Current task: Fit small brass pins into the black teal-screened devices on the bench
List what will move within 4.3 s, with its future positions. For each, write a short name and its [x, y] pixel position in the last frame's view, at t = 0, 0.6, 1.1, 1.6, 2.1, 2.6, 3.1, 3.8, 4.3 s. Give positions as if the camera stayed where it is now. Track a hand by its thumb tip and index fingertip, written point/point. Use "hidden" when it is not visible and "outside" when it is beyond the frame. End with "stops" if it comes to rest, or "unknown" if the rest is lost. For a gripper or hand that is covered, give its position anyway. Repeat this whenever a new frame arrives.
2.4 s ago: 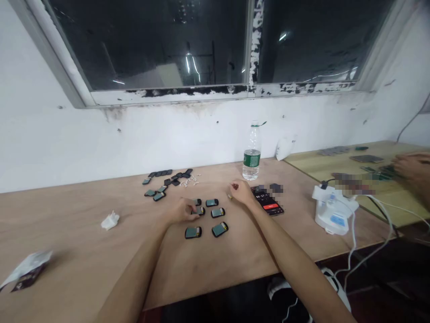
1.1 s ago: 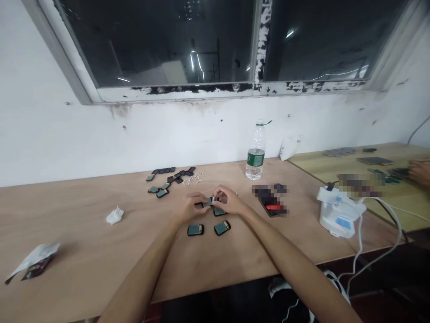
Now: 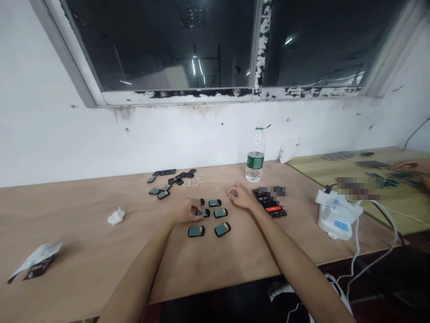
black teal-screened device: [220, 213] [220, 213] [220, 213] [213, 203] [214, 204] [215, 204] [218, 211] stops
left hand: [203, 218]/[200, 214] [211, 211]/[210, 210] [219, 219]/[221, 214] [214, 207]/[215, 205] [213, 208]/[215, 206] [214, 209]/[215, 206] [218, 216]/[218, 213] [224, 231]/[219, 227] [221, 229]/[220, 226]
right hand: [231, 195]/[229, 196] [234, 192]/[230, 194] [231, 191]/[227, 192] [218, 206]/[220, 202] [216, 208]/[218, 201] [218, 201]/[221, 200] [229, 198]/[228, 199] [235, 188]/[231, 186] [233, 188]/[229, 187]

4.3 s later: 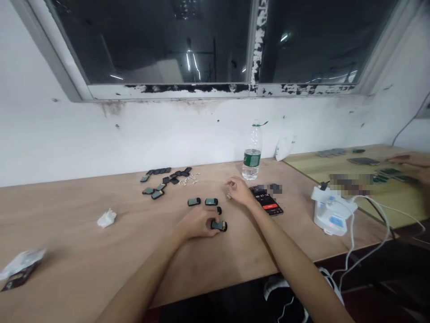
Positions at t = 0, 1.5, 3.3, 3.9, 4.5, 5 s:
black teal-screened device: [219, 225] [207, 203] [217, 226] stops
black teal-screened device: [192, 232] [192, 232] [194, 225] [197, 213] [199, 211] [199, 210]
left hand: [218, 229]/[217, 226] [208, 206]/[208, 204] [198, 233]/[197, 227] [200, 216]/[200, 213] [205, 213]/[203, 210] [203, 212]/[203, 210]
right hand: [229, 187]/[225, 186] [212, 206]/[214, 199] [225, 190]/[224, 191] [213, 200]/[212, 202] [204, 214]/[206, 207] [205, 213]/[207, 205]

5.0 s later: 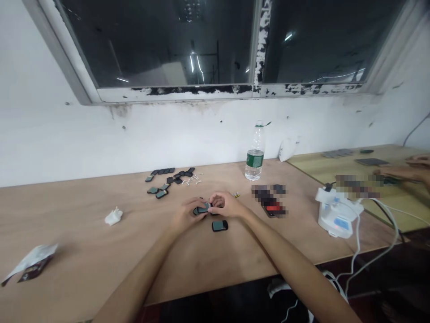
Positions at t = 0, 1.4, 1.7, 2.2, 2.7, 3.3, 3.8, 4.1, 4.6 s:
black teal-screened device: [202, 209] [202, 225] [199, 229] stops
left hand: [206, 212]/[206, 209] [204, 237]/[203, 226] [206, 224]/[205, 219] [200, 215]/[202, 213] [197, 202]/[196, 206] [200, 199]/[201, 199] [196, 201]/[195, 198] [198, 204]/[196, 200] [198, 201]/[198, 199]
right hand: [208, 212]/[210, 205] [226, 193]/[224, 195] [229, 188]/[227, 190] [229, 186]/[227, 190] [229, 185]/[228, 190] [232, 197]/[223, 193] [230, 201]/[224, 197] [227, 201]/[225, 198] [220, 195]/[220, 194]

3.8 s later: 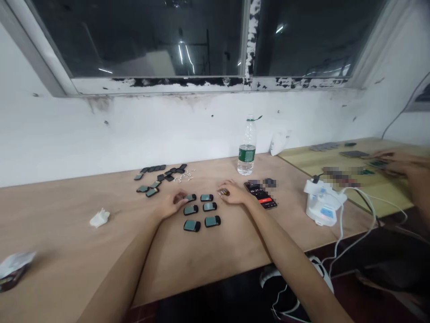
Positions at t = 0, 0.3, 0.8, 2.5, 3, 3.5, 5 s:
left hand: [188, 198]/[187, 195] [190, 202]/[188, 197] [190, 198]/[190, 196] [191, 198]/[189, 196] [194, 198]/[196, 195] [207, 200]/[207, 201] [207, 200]/[205, 200]
right hand: [222, 196]/[217, 192] [219, 197]/[218, 194] [212, 191]/[212, 190] [228, 194]/[221, 191] [220, 193]/[218, 189] [210, 195]/[210, 192] [231, 194]/[223, 190]

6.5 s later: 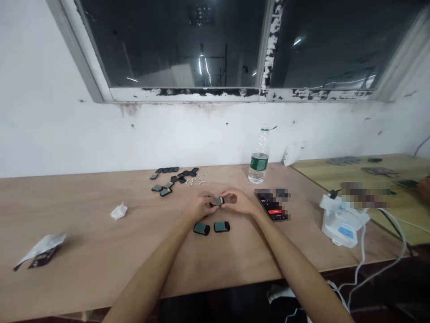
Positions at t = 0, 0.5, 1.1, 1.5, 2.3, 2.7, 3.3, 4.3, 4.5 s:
black teal-screened device: hidden hidden hidden [202, 212] [205, 207] [208, 204] [208, 204] [205, 211] [205, 211]
black teal-screened device: [218, 201] [217, 200] [220, 210] stops
small brass pin: [222, 200] [221, 199] [222, 205] [223, 210] stops
small brass pin: hidden hidden hidden hidden [215, 202] [214, 202] [213, 203] [206, 210] [206, 210]
left hand: [217, 206]/[216, 206] [218, 205]/[216, 205] [220, 214]/[219, 212] [203, 216]/[203, 215] [207, 212]/[209, 209] [209, 210]/[210, 208] [208, 209]/[208, 206] [200, 236]/[205, 223] [201, 238]/[205, 225]
right hand: [221, 206]/[220, 198] [223, 202]/[219, 199] [238, 200]/[234, 197] [226, 198]/[227, 195] [214, 208]/[214, 201] [215, 206]/[214, 203] [219, 205]/[213, 198] [238, 198]/[236, 197] [238, 200]/[235, 198]

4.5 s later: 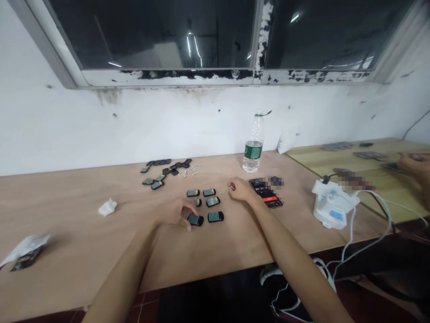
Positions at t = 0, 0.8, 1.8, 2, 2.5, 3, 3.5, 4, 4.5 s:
black teal-screened device: [216, 216] [216, 216] [216, 216] [216, 216] [216, 216] [216, 216] [215, 212] [204, 203] [204, 197]
black teal-screened device: [196, 220] [196, 202] [198, 199] [198, 198] [195, 208] [195, 211] [194, 214] [193, 218] [193, 218]
small brass pin: hidden [216, 185] [205, 195] [204, 196] [200, 209] hidden hidden hidden hidden
small brass pin: hidden hidden hidden hidden hidden hidden [217, 187] [213, 191] [209, 196]
left hand: [194, 230]/[198, 217] [202, 207]/[203, 198] [202, 201]/[202, 196] [202, 201]/[202, 196] [197, 214]/[197, 207] unknown
right hand: [232, 190]/[229, 188] [216, 187]/[216, 186] [206, 196]/[204, 199] [208, 198]/[202, 201] [215, 185]/[211, 178] [218, 182]/[216, 182] [216, 182]/[216, 178] [206, 194]/[209, 195] [207, 203]/[207, 197]

